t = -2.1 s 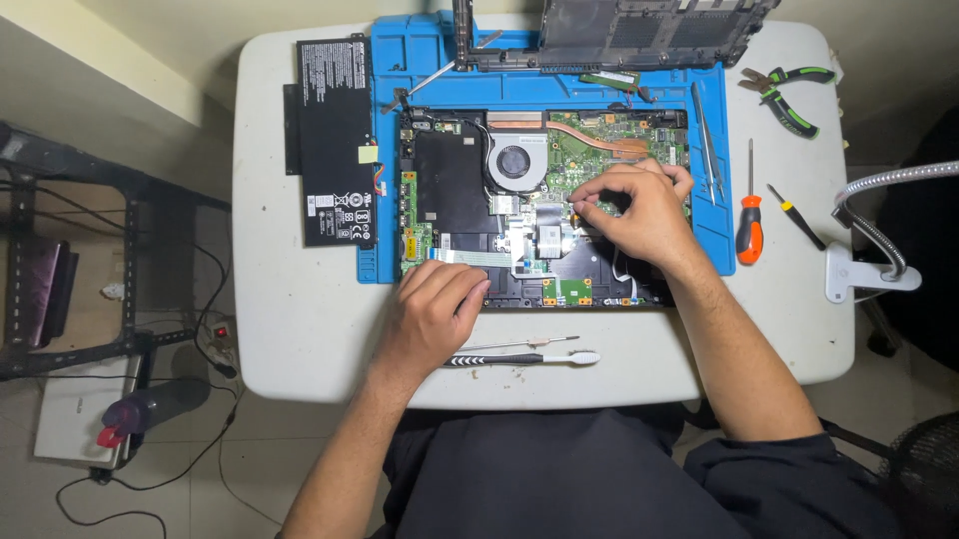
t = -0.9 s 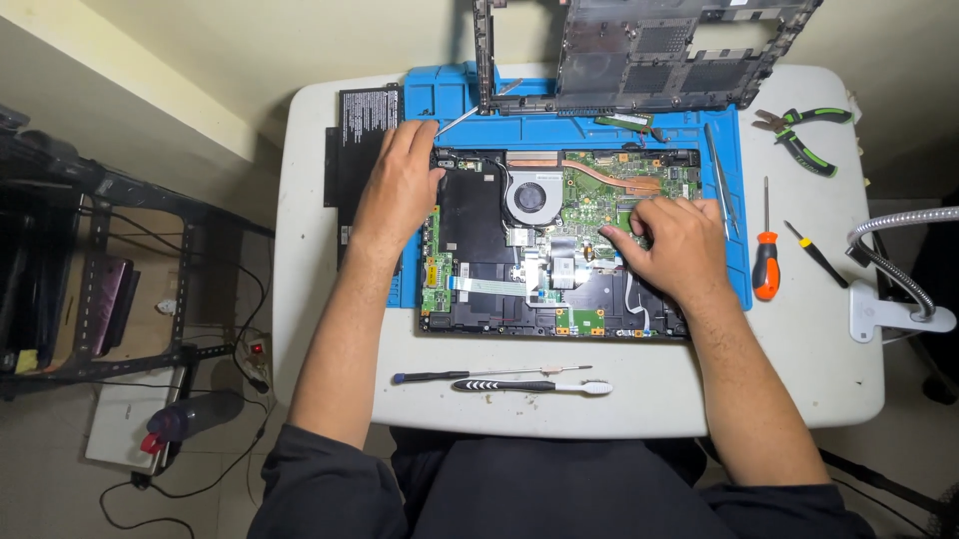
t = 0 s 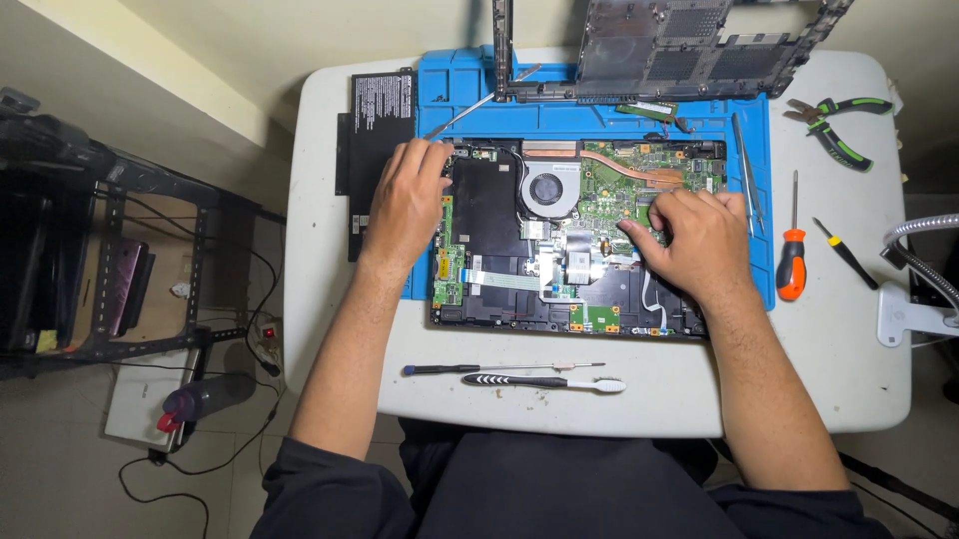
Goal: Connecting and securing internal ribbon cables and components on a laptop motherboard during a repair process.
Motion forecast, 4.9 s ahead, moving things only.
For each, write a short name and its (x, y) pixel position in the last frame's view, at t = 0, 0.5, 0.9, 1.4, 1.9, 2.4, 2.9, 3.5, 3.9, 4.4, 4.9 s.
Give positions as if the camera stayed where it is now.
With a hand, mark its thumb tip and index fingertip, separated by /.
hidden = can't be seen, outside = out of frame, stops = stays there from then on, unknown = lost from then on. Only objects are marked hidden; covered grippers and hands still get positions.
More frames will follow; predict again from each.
thin precision screwdriver with dark handle: (502, 367) (502, 367) (502, 367) (502, 367) (499, 344) (510, 325) (544, 314) (567, 321) (576, 323) (567, 325) (547, 331)
left hand: (448, 180)/(449, 151) (465, 197)/(455, 179) (428, 199)/(441, 177) (466, 336)/(471, 322) (460, 369)/(464, 358) (474, 355)/(481, 343) (478, 348)/(478, 336) (477, 356)/(476, 344) (477, 358)/(476, 347) (478, 362)/(472, 349) (483, 364)/(476, 348)
right hand: (624, 223)/(661, 231) (624, 223)/(661, 230) (626, 222)/(661, 230) (624, 224)/(662, 231) (632, 223)/(660, 234) (596, 341)/(589, 327) (596, 335)/(592, 321) (586, 348)/(588, 335) (583, 353)/(590, 343) (575, 359)/(586, 351) (573, 362)/(582, 354)

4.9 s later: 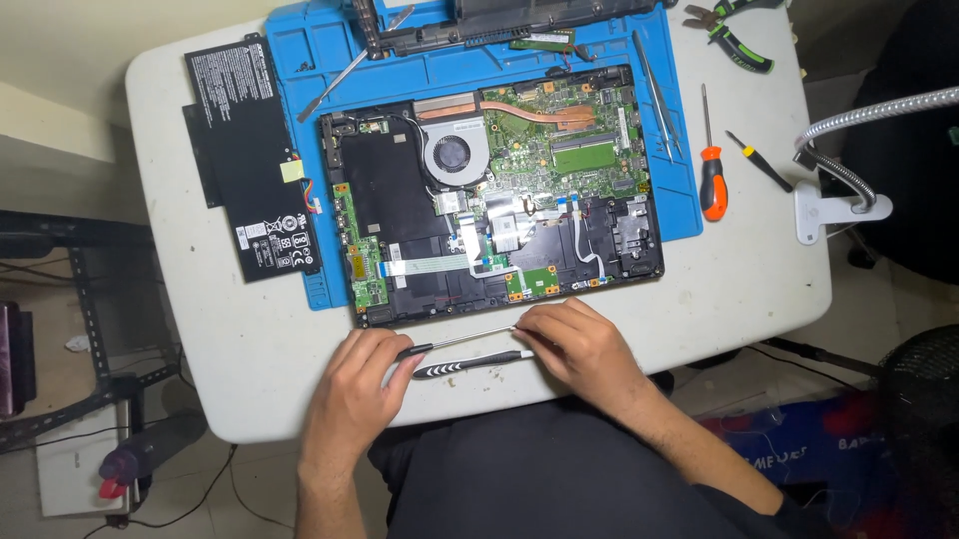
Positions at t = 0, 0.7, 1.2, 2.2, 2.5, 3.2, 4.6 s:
thin precision screwdriver with dark handle: (454, 341) (467, 330) stops
green RAM stick: (541, 42) (541, 42) (529, 39) (587, 163) stops
right hand: (513, 336)/(520, 326) (564, 221)/(567, 207) (549, 61)/(553, 57) (596, 164)/(594, 173) (599, 162)/(594, 171) (606, 162)/(587, 166) (612, 182)/(603, 128)

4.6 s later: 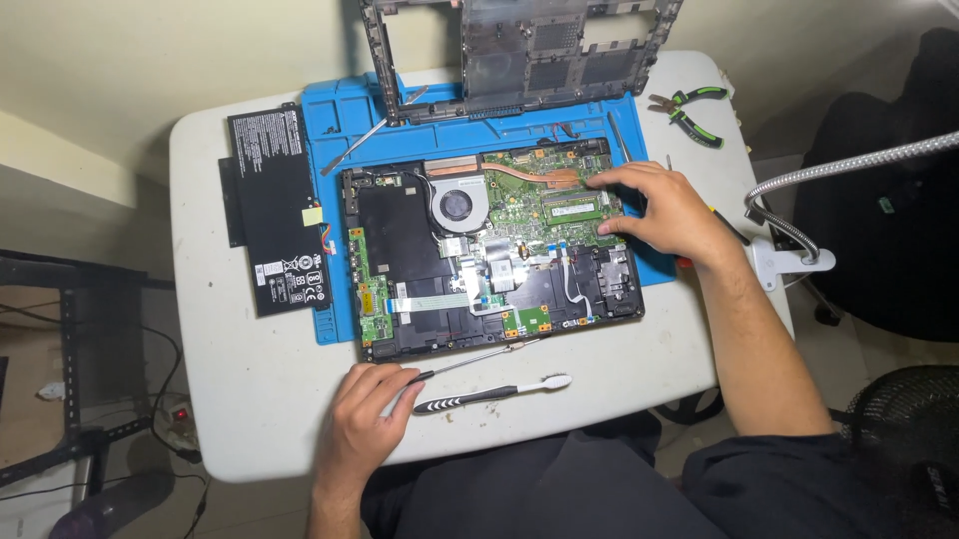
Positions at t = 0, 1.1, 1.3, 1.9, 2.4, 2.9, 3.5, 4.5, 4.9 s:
left hand: (422, 386)/(415, 372) (423, 386)/(416, 374) (422, 389)/(416, 372) (411, 381)/(403, 371) (397, 353)/(401, 352) (491, 210)/(494, 198) (525, 156)/(527, 151) (528, 152)/(515, 144) (522, 154)/(519, 151)
right hand: (597, 230)/(587, 185) (586, 211)/(585, 188) (596, 192)/(597, 170) (642, 156)/(672, 201) (648, 172)/(636, 157) (599, 197)/(588, 169) (598, 198)/(590, 170) (588, 203)/(587, 169) (587, 204)/(586, 170)

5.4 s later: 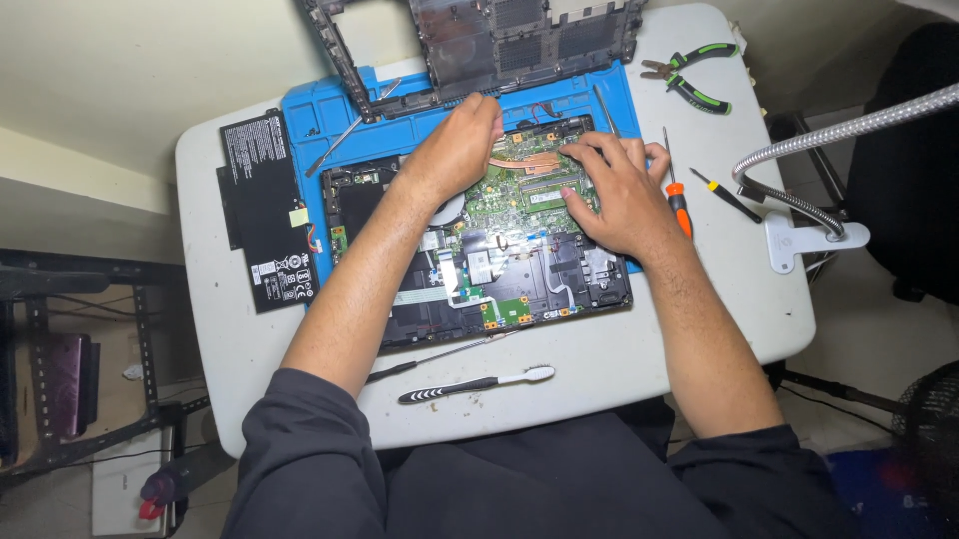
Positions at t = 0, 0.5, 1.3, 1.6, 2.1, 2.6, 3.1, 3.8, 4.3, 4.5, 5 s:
black display cable with connector: (502, 135) (504, 140) (486, 144) (476, 144) (486, 144) (491, 142) (496, 142) (485, 142) (486, 143) (487, 135) (489, 134)
left hand: (496, 128)/(496, 133) (503, 139)/(493, 132) (480, 135)/(484, 131) (463, 143)/(464, 138) (468, 145)/(470, 143) (484, 153)/(485, 146) (492, 152)/(487, 149) (482, 148)/(482, 138) (482, 155)/(484, 141) (492, 180)/(485, 138) (501, 170)/(489, 137)
right hand: (569, 191)/(562, 156) (523, 166)/(521, 145) (498, 153)/(496, 141) (495, 151)/(492, 144) (503, 151)/(506, 141) (504, 148)/(504, 141) (507, 145)/(508, 141) (502, 150)/(501, 142) (497, 145)/(495, 143) (502, 140)/(504, 140) (501, 142)/(504, 144)

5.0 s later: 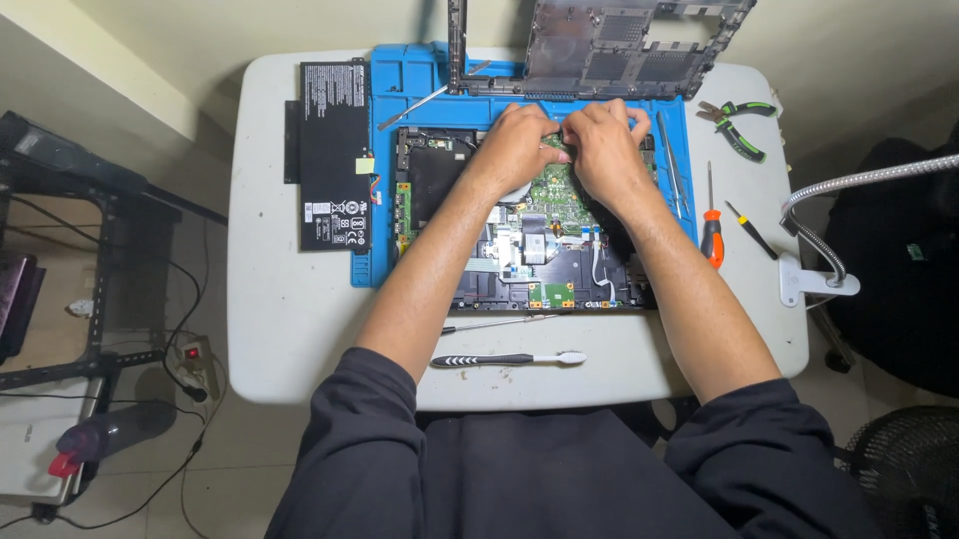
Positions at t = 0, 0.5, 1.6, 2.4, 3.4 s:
left hand: (567, 162)/(560, 130) (557, 127)/(567, 122) (564, 130)/(560, 132) stops

